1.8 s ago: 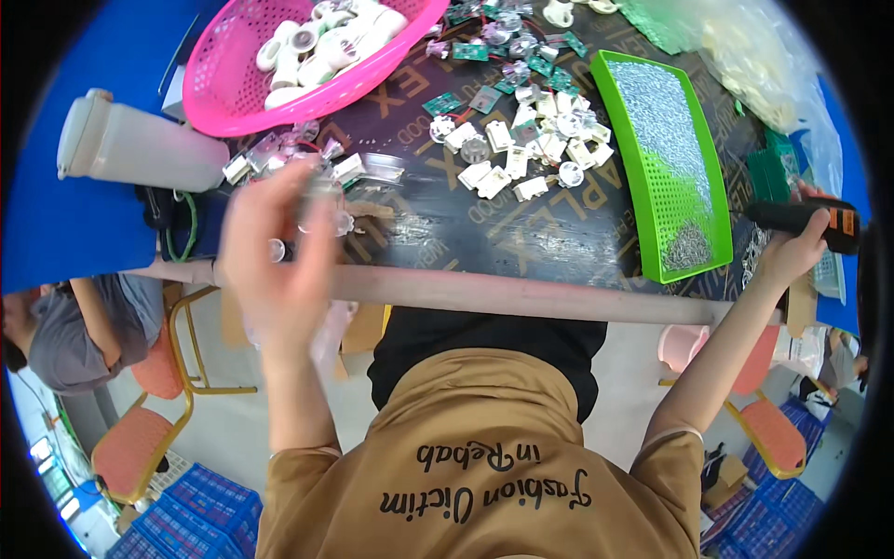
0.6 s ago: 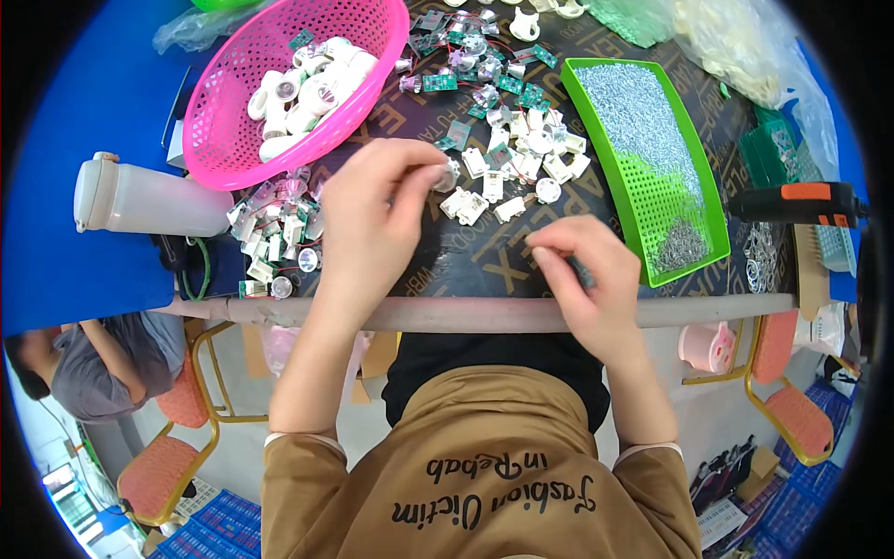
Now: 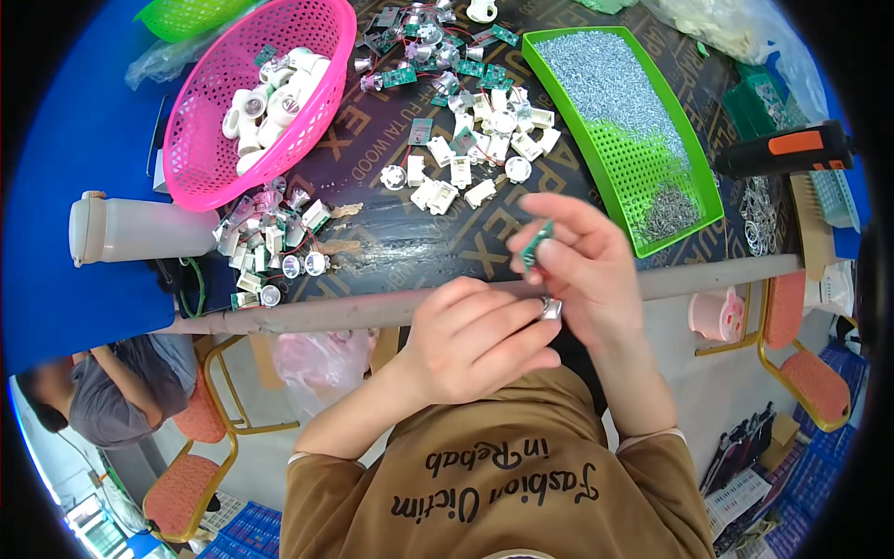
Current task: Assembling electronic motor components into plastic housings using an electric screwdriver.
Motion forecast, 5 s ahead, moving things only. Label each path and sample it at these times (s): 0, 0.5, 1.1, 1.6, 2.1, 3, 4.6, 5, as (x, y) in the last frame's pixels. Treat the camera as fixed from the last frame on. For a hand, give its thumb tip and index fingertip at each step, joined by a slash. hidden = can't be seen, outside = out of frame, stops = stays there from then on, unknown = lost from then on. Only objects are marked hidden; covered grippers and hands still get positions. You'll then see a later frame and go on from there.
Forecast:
black and orange electric screwdriver: (782, 151) (782, 151) (782, 151) (782, 151) (782, 151) (782, 151) (786, 124) (748, 111)
green circuit board with wired reflector: (536, 245) (591, 235) (560, 256) (525, 270) (520, 232) (503, 237) (492, 241) (481, 243)
white plastic housing: (481, 193) (502, 214) (491, 241) (505, 273) (488, 238) (494, 242) stops
left hand: (539, 342)/(555, 321) (479, 229)/(488, 207) (502, 262)/(491, 229) (510, 282)/(504, 236) (488, 269)/(480, 220) (491, 255)/(484, 222) (483, 257)/(481, 230) (477, 258)/(476, 231)
right hand: (537, 250)/(516, 199) (579, 250)/(595, 221) (570, 264)/(548, 234) (537, 285)/(532, 245) (530, 246)/(528, 221) (515, 250)/(515, 229) (792, 108)/(779, 60) (790, 127)/(687, 52)

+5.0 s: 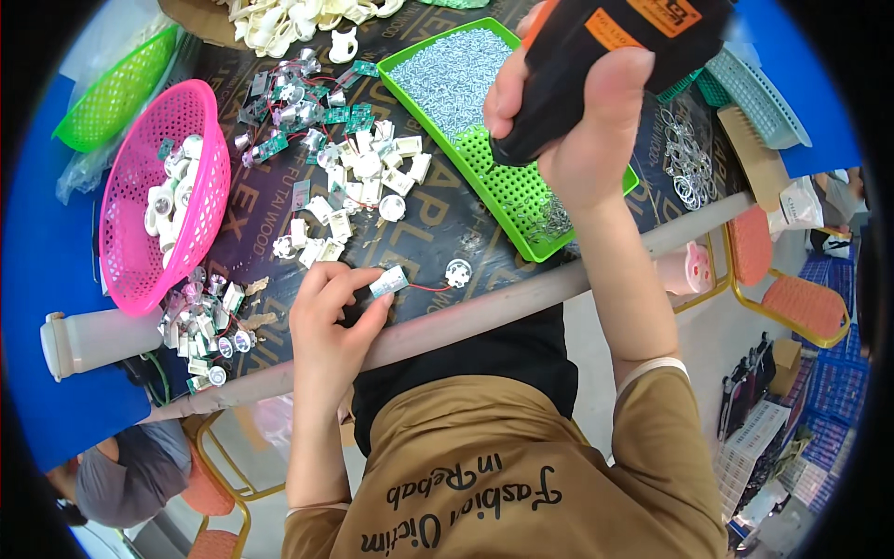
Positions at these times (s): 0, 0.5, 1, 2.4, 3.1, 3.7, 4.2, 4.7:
black and orange electric screwdriver: (601, 59) (580, 62) (610, 55) (435, 210) (437, 187) (608, 137) (692, 132) (692, 136)
green circuit board with wired reflector: (390, 282) (392, 283) (394, 283) (411, 272) (411, 270) (408, 271) (389, 279) (388, 279)
white plastic housing: (390, 286) (392, 287) (394, 287) (411, 276) (409, 274) (409, 274) (390, 284) (389, 284)
right hand: (659, 53)/(529, 19) (600, 48)/(504, 24) (735, 86)/outside (666, 464)/(263, 225) (677, 310)/(295, 173) (840, 266)/outside (801, 234)/(634, 69) (788, 227)/(632, 85)

